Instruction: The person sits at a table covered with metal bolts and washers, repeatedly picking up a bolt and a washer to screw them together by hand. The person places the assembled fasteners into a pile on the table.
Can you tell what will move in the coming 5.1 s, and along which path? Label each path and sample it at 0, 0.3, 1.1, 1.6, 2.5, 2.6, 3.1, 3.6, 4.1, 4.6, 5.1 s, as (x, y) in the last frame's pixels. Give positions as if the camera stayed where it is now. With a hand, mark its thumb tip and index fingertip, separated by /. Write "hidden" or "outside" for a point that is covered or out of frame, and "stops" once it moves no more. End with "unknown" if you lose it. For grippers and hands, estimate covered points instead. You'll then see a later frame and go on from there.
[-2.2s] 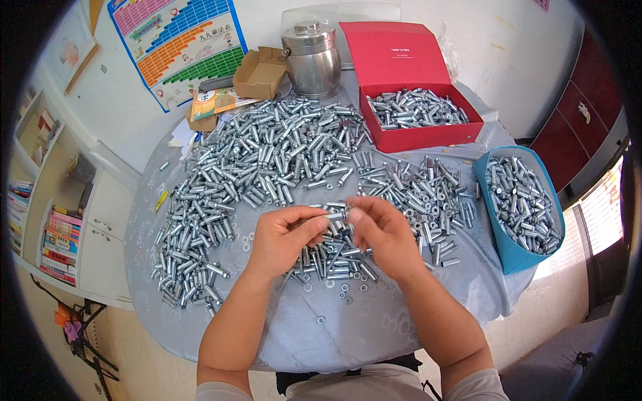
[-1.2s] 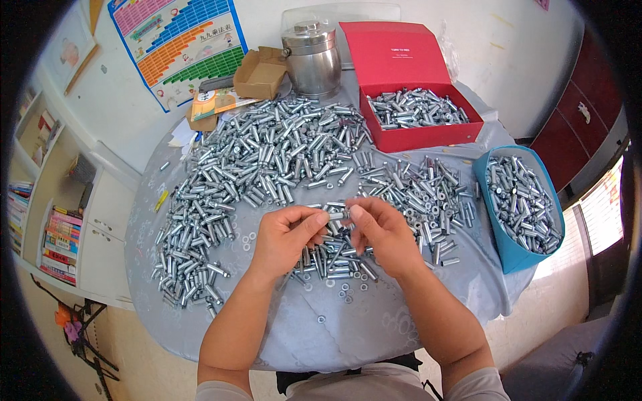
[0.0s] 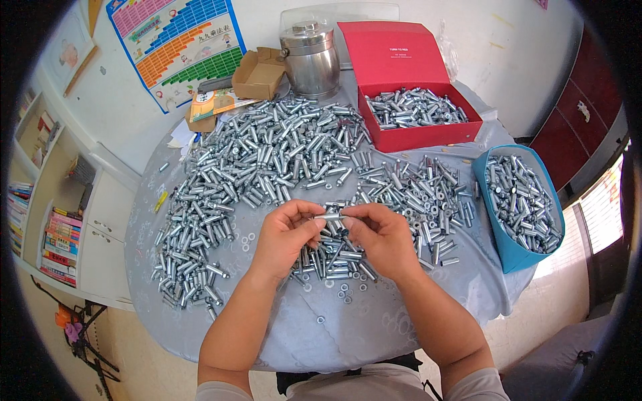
silver expansion bolt: hidden hidden (307, 207) (328, 208) (335, 215) (333, 214) (336, 219) (335, 216) (334, 216) (324, 219) (338, 217)
left hand: (321, 220)/(322, 213) (328, 224)/(327, 215) (309, 212)/(310, 204) (319, 210)/(322, 197) (316, 215)/(322, 214) (315, 213)/(319, 214) (319, 214)/(324, 219) (316, 213)/(321, 214) (316, 213)/(322, 213) (307, 204)/(311, 226) (319, 213)/(320, 226)
right hand: (346, 226)/(345, 214) (349, 221)/(347, 212) (379, 208)/(381, 199) (359, 212)/(359, 210) (348, 222)/(349, 213) (346, 222)/(348, 209) (350, 220)/(350, 212) (347, 222)/(348, 213) (347, 225)/(345, 215) (353, 223)/(351, 211) (349, 225)/(353, 214)

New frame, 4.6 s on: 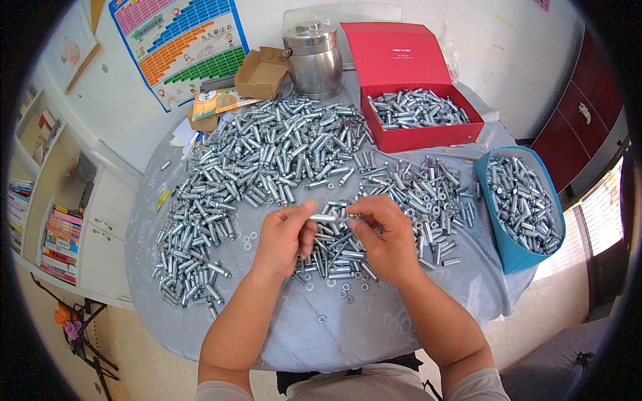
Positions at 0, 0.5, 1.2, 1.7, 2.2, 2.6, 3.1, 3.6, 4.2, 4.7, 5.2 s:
silver expansion bolt: (325, 218) (339, 216) hidden hidden hidden hidden hidden hidden hidden hidden hidden
silver expansion bolt: (318, 183) (318, 183) (318, 183) (318, 184) (315, 185) (322, 213) (332, 249) (326, 215) (336, 221) stops
left hand: (308, 202)/(312, 224) (320, 212)/(321, 225) (307, 193)/(301, 184) (312, 197)/(304, 185) (306, 187)/(308, 180) (308, 211)/(307, 203) (331, 261)/(328, 243) (324, 224)/(324, 210) (319, 217)/(326, 217) (313, 211)/(320, 211) (315, 212)/(322, 212)
right hand: (355, 222)/(352, 210) (350, 224)/(354, 213) (369, 210)/(371, 202) (368, 211)/(370, 205) unknown

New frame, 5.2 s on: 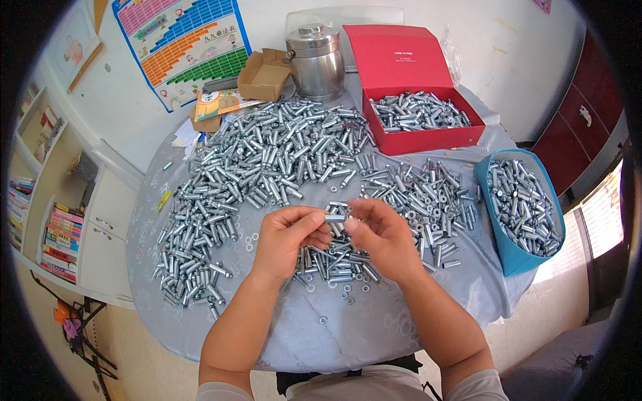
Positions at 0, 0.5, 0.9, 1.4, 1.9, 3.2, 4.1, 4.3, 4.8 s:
left hand: (317, 214)/(324, 214) (317, 213)/(325, 215) (317, 212)/(325, 215) (317, 212)/(325, 212) (330, 222)/(331, 221) (321, 227)/(323, 218) (311, 230)/(320, 226) stops
right hand: (350, 224)/(348, 214) (351, 223)/(348, 216) (352, 219)/(349, 216) (359, 217)/(356, 208) (353, 224)/(352, 219) (356, 215)/(353, 232) (345, 236)/(346, 221) stops

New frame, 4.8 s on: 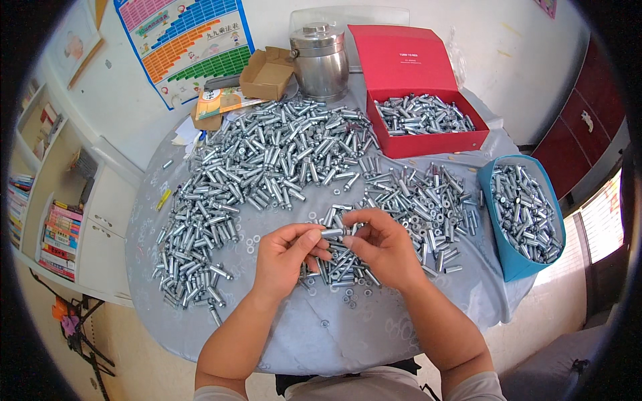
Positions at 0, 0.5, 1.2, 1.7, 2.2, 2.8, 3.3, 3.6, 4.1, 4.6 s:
silver expansion bolt: hidden hidden hidden hidden hidden hidden hidden (319, 184) (345, 217) (345, 218)
left hand: (313, 232)/(321, 229) (312, 231)/(322, 228) (308, 224)/(316, 236) (305, 221)/(307, 248) (305, 219)/(310, 243) (325, 234)/(323, 233) (319, 201)/(313, 193) (324, 187)/(317, 181) (334, 224)/(337, 213) (327, 218)/(330, 216)
right hand: (346, 237)/(345, 225) (347, 235)/(347, 223) (352, 241)/(347, 228) (352, 244)/(342, 237) (348, 240)/(347, 223) (356, 234)/(355, 220) (379, 224)/(383, 210) (378, 219)/(384, 206) (365, 218)/(361, 229) (357, 230)/(356, 223)

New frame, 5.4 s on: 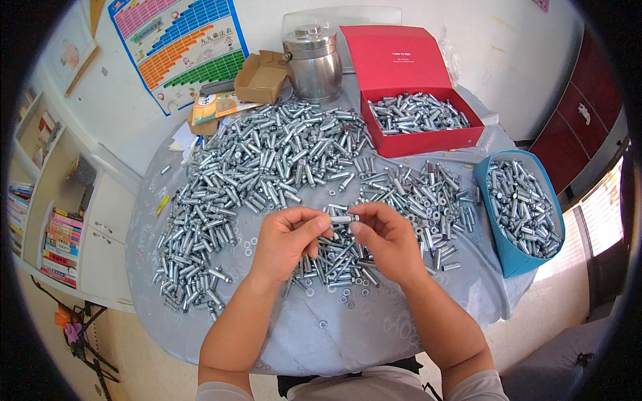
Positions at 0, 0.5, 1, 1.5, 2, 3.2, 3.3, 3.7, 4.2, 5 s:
silver expansion bolt: (342, 219) (340, 218) (329, 224) (332, 217) (342, 226) hidden hidden hidden hidden hidden
silver expansion bolt: hidden hidden hidden hidden hidden (335, 205) (335, 215) (340, 222) stops
left hand: (324, 218)/(328, 220) (322, 215)/(327, 220) (315, 210)/(314, 233) (316, 208)/(317, 229) (338, 229)/(339, 226) (332, 207)/(335, 198) (331, 220)/(334, 207) (324, 222)/(332, 216) stops
right hand: (354, 225)/(353, 217) (355, 226)/(353, 216) (355, 230)/(355, 216) (357, 227)/(358, 213) (354, 227)/(356, 222) (367, 212)/(367, 220) (363, 212)/(362, 228) (358, 219)/(352, 219) (350, 233)/(349, 220) (351, 231)/(350, 219)

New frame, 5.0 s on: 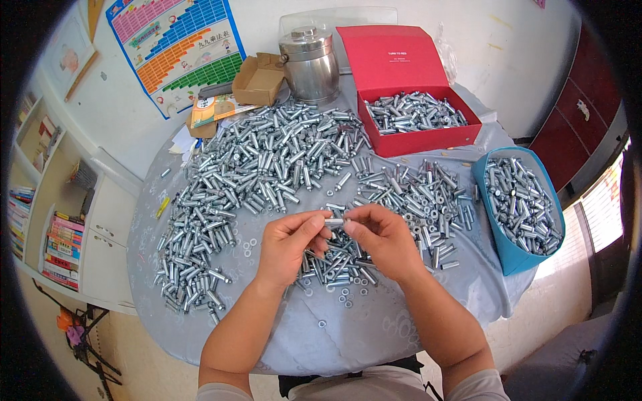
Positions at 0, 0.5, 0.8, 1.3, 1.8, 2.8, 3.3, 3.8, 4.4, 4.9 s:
silver expansion bolt: (342, 181) (342, 181) (342, 181) (342, 181) (342, 181) hidden hidden (315, 279) (335, 233) (336, 229)
left hand: (318, 219)/(328, 214) (316, 217)/(320, 218) (316, 216)/(318, 221) (315, 216)/(318, 215) (319, 221)/(319, 225) (318, 187)/(322, 178) (310, 209)/(306, 205) (307, 280)/(321, 270) (328, 242)/(328, 228) (322, 228)/(325, 228)
right hand: (349, 230)/(348, 218) (348, 231)/(347, 219) (349, 229)/(349, 217) (348, 230)/(348, 219) (362, 219)/(365, 214) (366, 217)/(364, 206) (356, 219)/(357, 217) (362, 223)/(353, 215) (349, 222)/(354, 240) (347, 232)/(346, 218)

